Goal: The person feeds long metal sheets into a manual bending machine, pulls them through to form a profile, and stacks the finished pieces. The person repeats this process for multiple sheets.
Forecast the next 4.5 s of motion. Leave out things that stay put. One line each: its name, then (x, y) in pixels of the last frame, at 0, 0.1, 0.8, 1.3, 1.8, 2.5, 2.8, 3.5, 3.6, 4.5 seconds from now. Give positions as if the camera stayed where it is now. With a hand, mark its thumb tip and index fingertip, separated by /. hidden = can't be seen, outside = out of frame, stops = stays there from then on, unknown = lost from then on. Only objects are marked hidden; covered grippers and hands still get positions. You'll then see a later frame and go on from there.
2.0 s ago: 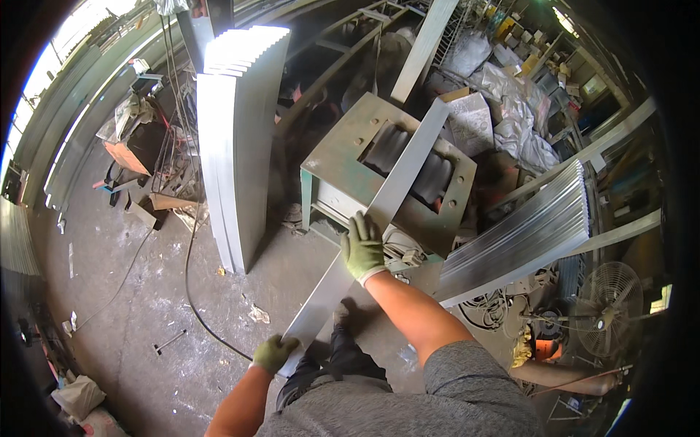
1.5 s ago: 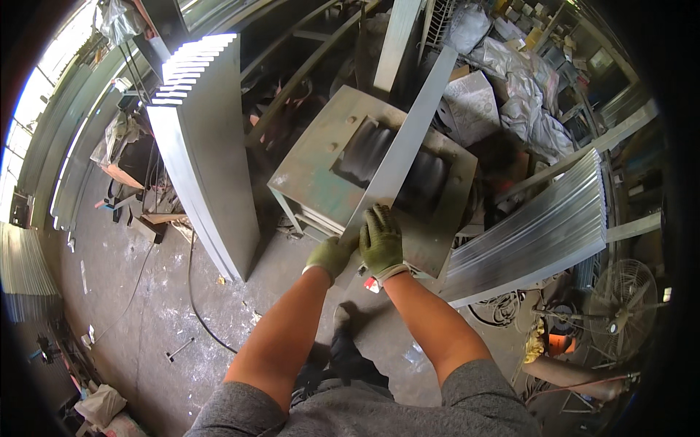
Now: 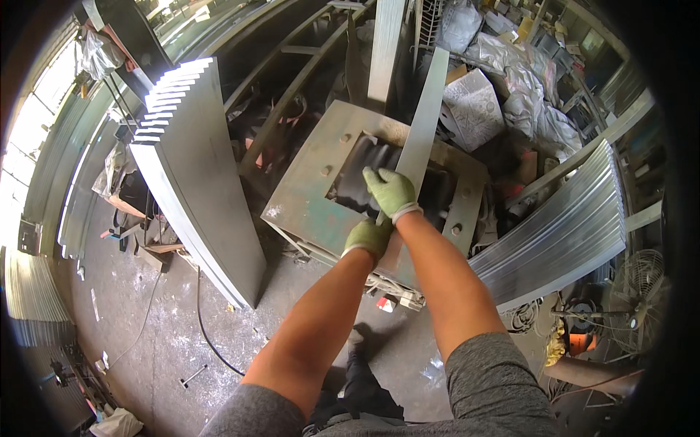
long flat silver metal bar: (420, 140) (415, 152) (403, 176) (400, 169) (393, 196) (397, 215) (376, 258) (362, 292) (360, 298) (323, 347)
left hand: (388, 228)/(384, 222) (372, 250)/(378, 237) (347, 296)/(341, 293) (353, 279)/(337, 287) (346, 313)/(330, 319) (358, 316)/(350, 312) (326, 361)/(315, 363) (298, 411)/(289, 413) (294, 415)/(286, 416) (222, 428)/(215, 428)
right hand: (366, 171)/(374, 185) (356, 186)/(366, 199) (323, 247)/(333, 258) (340, 221)/(348, 227) (335, 246)/(337, 241) (345, 251)/(352, 251) (313, 309)/(323, 311) (318, 319)/(324, 314) (314, 326)/(321, 321) (346, 341)/(326, 314)

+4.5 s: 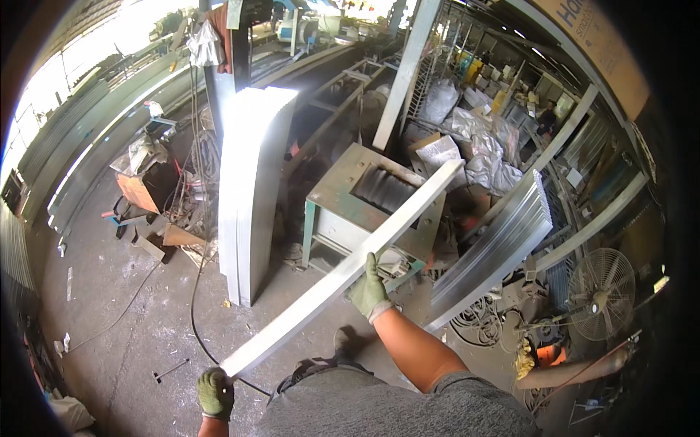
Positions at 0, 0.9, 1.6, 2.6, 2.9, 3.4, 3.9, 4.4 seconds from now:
long flat silver metal bar: (352, 268) (333, 170) (356, 277) (374, 239) (370, 246) (353, 280) (352, 279) (364, 252)
left hand: (228, 381)/(222, 378) (216, 300)/(207, 278) (246, 398)/(224, 372) (329, 328)/(319, 325) (309, 354)/(304, 351) (287, 396)/(280, 389) (281, 395)/(276, 388) (304, 362)/(295, 358)
right hand: (370, 258)/(350, 255) (353, 244)/(356, 239) (335, 305)/(326, 300) (382, 231)/(375, 227) (367, 253)/(359, 250) (343, 297)/(338, 294) (340, 297)/(338, 295) (357, 258)/(352, 256)

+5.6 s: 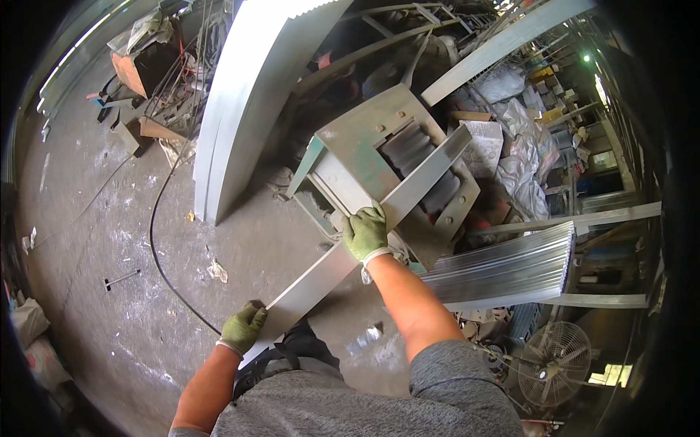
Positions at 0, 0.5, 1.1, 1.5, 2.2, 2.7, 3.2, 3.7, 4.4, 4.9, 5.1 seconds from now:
long flat silver metal bar: (351, 249) (319, 278) (313, 270) (378, 227) (308, 280) (349, 236) (377, 214) (318, 268) (321, 264) (325, 265) (350, 238)
left hand: (265, 311)/(261, 315) (222, 339)/(223, 346) (199, 344)/(201, 353) (299, 289)/(289, 292) (206, 358)/(204, 360) (257, 315)/(256, 310) (280, 312)/(280, 299) (241, 355)/(242, 337) (232, 347)/(231, 331) (238, 352)/(232, 341) (257, 337)/(250, 329)
right hand: (346, 218)/(352, 225) (299, 261)/(308, 264) (269, 283)/(276, 287) (377, 188)/(383, 197) (263, 295)/(271, 295) (319, 232)/(331, 242) (342, 208)/(350, 222) (280, 273)/(292, 280) (276, 278)/(291, 284) (270, 301)/(281, 302) (298, 254)/(306, 255)

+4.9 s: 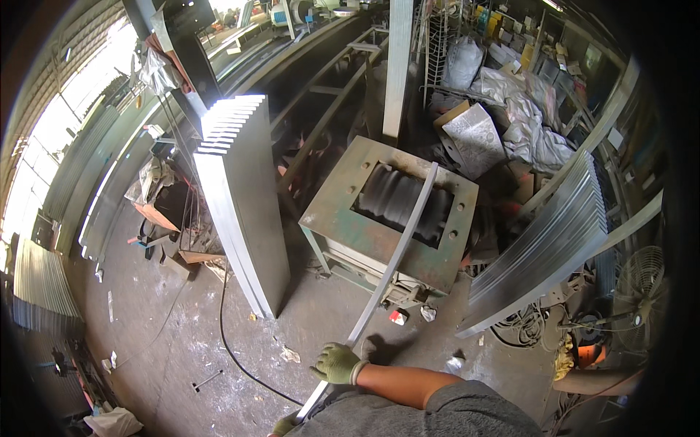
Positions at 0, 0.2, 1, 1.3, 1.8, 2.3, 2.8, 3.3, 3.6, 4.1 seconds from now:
long flat silver metal bar: (362, 322) (372, 292) (374, 298) (358, 327) (341, 356) (373, 279) (337, 348) (357, 321) (341, 320) (333, 316)
left hand: (308, 414)/(303, 407) (317, 398)/(312, 393) (321, 380)/(319, 383) (301, 400)/(302, 402) (272, 427)/(277, 435) (317, 364)/(316, 368) (265, 421)/(273, 431) (270, 415)/(262, 414) (249, 415)/(242, 415) (288, 383)/(267, 357)
right hand: (314, 366)/(325, 364) (324, 322)/(333, 320) (333, 301)/(348, 305) (316, 333)/(331, 337) (287, 383)/(302, 387) (335, 281)/(350, 287) (283, 380)/(285, 374) (381, 294)/(371, 285) (361, 301)/(349, 295) (318, 342)/(311, 334)

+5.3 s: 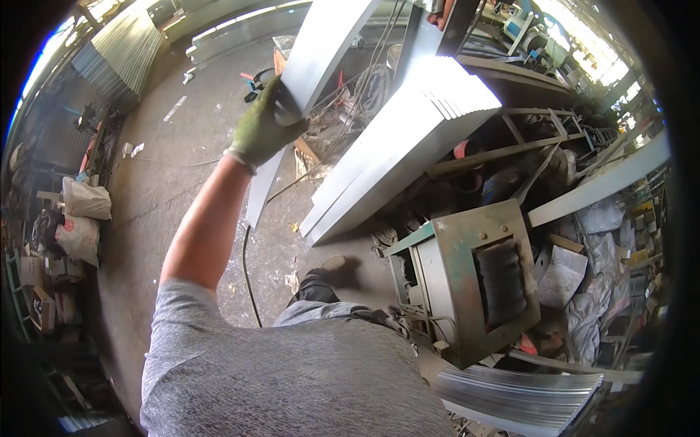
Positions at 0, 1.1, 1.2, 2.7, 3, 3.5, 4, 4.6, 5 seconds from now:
long flat silver metal bar: (297, 93) (377, 117) (378, 118) hidden hidden hidden hidden hidden hidden
long flat silver metal bar: hidden hidden hidden (482, 418) (482, 418) (493, 417) (500, 418) (493, 430) (470, 417)
left hand: (306, 124)/(287, 76) (370, 133)/(362, 109) (371, 134)/(365, 109) (316, 245)/(313, 246) (334, 233)/(333, 233) (300, 262)/(291, 247) (276, 279)/(270, 271) (324, 306)/(322, 290) (335, 332)/(347, 302)

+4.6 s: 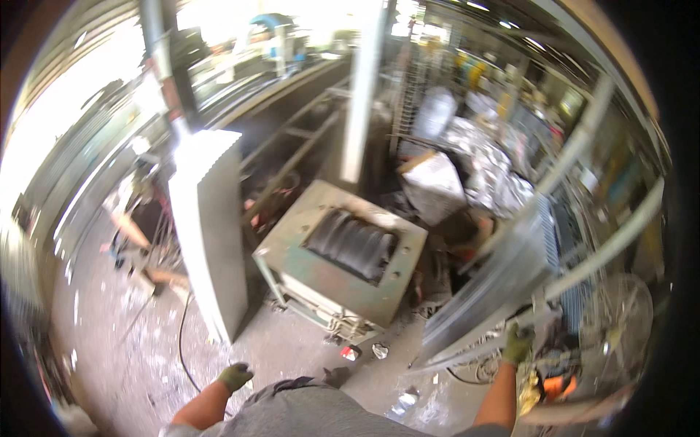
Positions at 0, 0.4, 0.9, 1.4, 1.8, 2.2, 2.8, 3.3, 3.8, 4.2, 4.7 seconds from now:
long flat silver metal bar: (503, 331) (448, 350) (301, 344) (302, 329) (311, 314) (324, 304) (305, 335) (277, 372) (308, 319) (345, 255) (375, 200)
left hand: (252, 374)/(245, 366) (268, 385)/(259, 358) (206, 394)/(204, 384) (223, 426)/(216, 410) outside/(232, 434) (248, 422)/(245, 414) outside outside (237, 422)/(235, 420) (291, 355)/(285, 356) (340, 270)/(330, 274)
right hand: (515, 324)/(531, 325) (489, 328)/(499, 317) (379, 300)/(379, 284) (304, 310)/(299, 312) (313, 288)/(314, 292) (331, 267)/(333, 284) (306, 309)/(311, 321) (272, 352)/(281, 355) (313, 286)/(317, 302) (330, 321)/(320, 331) (398, 392)/(397, 394)

